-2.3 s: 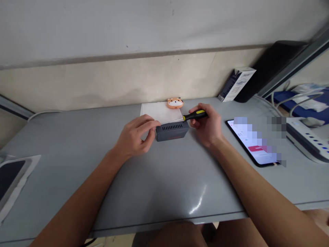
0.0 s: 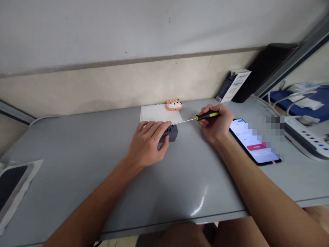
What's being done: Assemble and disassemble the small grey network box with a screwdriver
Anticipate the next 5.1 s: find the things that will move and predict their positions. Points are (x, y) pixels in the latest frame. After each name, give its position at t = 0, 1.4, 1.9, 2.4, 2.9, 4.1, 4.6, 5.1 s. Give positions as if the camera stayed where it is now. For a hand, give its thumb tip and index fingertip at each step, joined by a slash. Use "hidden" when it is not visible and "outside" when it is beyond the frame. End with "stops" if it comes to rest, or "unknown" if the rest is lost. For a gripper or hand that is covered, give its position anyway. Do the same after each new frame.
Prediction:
black and yellow screwdriver: (202, 117) (184, 119) (200, 112) (228, 148) (212, 150) (216, 146) (218, 135) (214, 133)
grey network box cover with orange lettering: (166, 133) (162, 134) (169, 135) (170, 138) stops
left hand: (165, 135)/(173, 126) (147, 128)/(152, 131) (163, 140)/(162, 131) (163, 129)/(162, 132) (159, 129)/(162, 132) (179, 154)/(181, 147) (163, 124)/(164, 128) (152, 119)/(152, 121)
right hand: (209, 107)/(210, 112) (194, 98)/(187, 117) (214, 94)/(210, 107) (244, 131)/(230, 145) (218, 132)/(207, 150) (228, 128)/(219, 143) (233, 120)/(231, 128) (228, 121)/(225, 128)

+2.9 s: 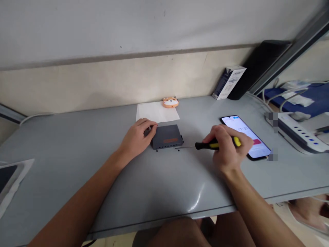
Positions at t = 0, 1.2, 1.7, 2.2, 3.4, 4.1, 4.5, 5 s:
black and yellow screwdriver: (207, 145) (211, 141) (213, 131) (210, 129) (208, 131) (202, 133) (190, 137) (193, 141)
grey network box cover with orange lettering: (167, 137) (168, 137) (166, 136) (166, 136) (166, 136) (158, 149) (149, 152) (150, 152)
left hand: (155, 126)/(158, 129) (175, 151)/(177, 143) (159, 121)/(160, 125) (148, 117)/(148, 119) (143, 119)/(144, 120) (150, 134)/(152, 140) (149, 135)/(152, 137) (153, 142)/(156, 144)
right hand: (212, 128)/(203, 146) (223, 124)/(214, 139) (228, 115)/(226, 124) (223, 117)/(220, 124) (221, 119)/(220, 124) (216, 118)/(211, 127) (198, 120)/(191, 134) (199, 122)/(194, 138)

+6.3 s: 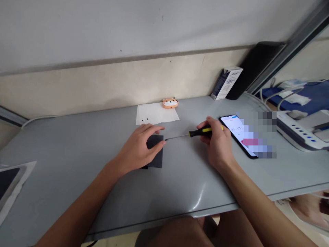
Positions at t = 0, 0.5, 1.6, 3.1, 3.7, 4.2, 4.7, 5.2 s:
black and yellow screwdriver: (195, 133) (196, 130) (195, 130) (203, 134) (209, 135) (176, 143) (195, 134) (207, 133)
grey network box cover with orange lettering: (154, 152) (152, 151) (150, 151) (158, 140) (164, 138) (166, 138) (182, 132) (190, 129)
dark grey network box base tray: hidden hidden hidden hidden (146, 144) (148, 142) (154, 142) (168, 139)
green circuit board: hidden hidden hidden hidden hidden (149, 138) (162, 140) (172, 140)
left hand: (162, 141)/(165, 133) (165, 135)/(166, 133) (137, 112)/(140, 117) (152, 154)/(154, 132) (155, 151)/(157, 130) (155, 153)/(154, 129) (153, 150)/(155, 135) (176, 144)/(175, 129)
right hand: (206, 116)/(199, 128) (208, 115)/(203, 125) (208, 115)/(203, 125) (221, 119)/(209, 131) (227, 122)/(211, 135) (184, 126)/(177, 146) (207, 112)/(194, 133) (227, 115)/(207, 130)

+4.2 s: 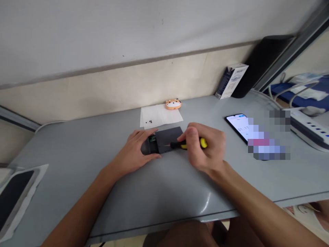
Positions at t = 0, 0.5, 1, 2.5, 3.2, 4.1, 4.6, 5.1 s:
black and yellow screwdriver: (180, 145) (200, 136) (212, 134) (183, 141) (194, 127) (214, 127) (209, 113) (200, 117)
grey network box cover with orange lettering: (170, 139) (186, 134) (194, 130) (196, 128) (196, 128) (196, 128) (197, 128) (192, 127)
dark grey network box base tray: (152, 143) (159, 144) (172, 140) (162, 143) (162, 142) (161, 143) (160, 140) (158, 139)
green circuit board: (153, 139) (166, 141) (176, 141) (176, 167) stops
left hand: (160, 154)/(158, 130) (158, 152)/(159, 137) (181, 145)/(179, 130) (149, 139)/(153, 132) (159, 132)/(159, 137) (161, 145)/(165, 138) (157, 142)/(158, 139) (153, 139)/(156, 139)
right hand: (188, 127)/(182, 148) (211, 112)/(199, 134) (233, 114)/(212, 131) (194, 120)/(185, 139) (218, 108)/(203, 122) (245, 108)/(223, 121) (233, 100)/(211, 112) (223, 100)/(203, 116)

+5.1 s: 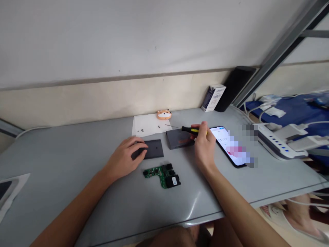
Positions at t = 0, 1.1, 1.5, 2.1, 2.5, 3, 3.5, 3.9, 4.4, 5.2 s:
black and yellow screwdriver: (187, 130) (182, 138) (181, 139) (178, 142) (183, 141) (195, 141) (204, 144) (177, 152) (174, 170) (167, 147)
green circuit board: (164, 175) (166, 173) (163, 170) (163, 170) (163, 170) (163, 170) (163, 170) (163, 170) (163, 171) (155, 146)
left hand: (144, 149)/(148, 148) (164, 173)/(166, 164) (142, 146)/(145, 147) (136, 146)/(124, 156) (136, 146)/(125, 155) (125, 138)/(114, 149) (132, 142)/(121, 153) (133, 143)/(129, 152) (133, 147)/(134, 146) (134, 150)/(138, 146)
right hand: (204, 117)/(190, 128) (193, 124)/(185, 134) (192, 124)/(186, 135) (189, 125)/(181, 139) (195, 123)/(187, 136) (210, 117)/(198, 135) (230, 123)/(207, 141) (163, 154)/(173, 158) (169, 190)/(161, 172) (156, 154)/(154, 148)

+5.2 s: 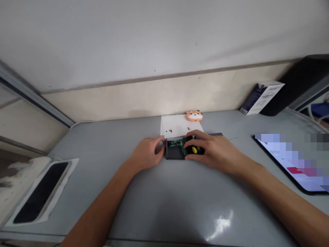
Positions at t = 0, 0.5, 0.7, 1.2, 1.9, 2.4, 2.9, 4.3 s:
black and yellow screwdriver: (199, 148) (199, 151) (201, 152) (221, 140) (212, 129) (217, 126) (214, 131) (215, 132)
left hand: (163, 147)/(166, 143) (164, 146)/(166, 144) (160, 144)/(163, 143) (188, 156)/(190, 138) (187, 156)/(190, 142) (188, 154)/(188, 140) (180, 141)/(180, 142) (187, 154)/(189, 140)
right hand: (187, 154)/(184, 148) (184, 157)/(184, 149) (188, 151)/(187, 148) (249, 122)/(226, 137) (215, 119)/(212, 129) (236, 109)/(222, 125) (233, 108)/(220, 126) (223, 115)/(220, 123)

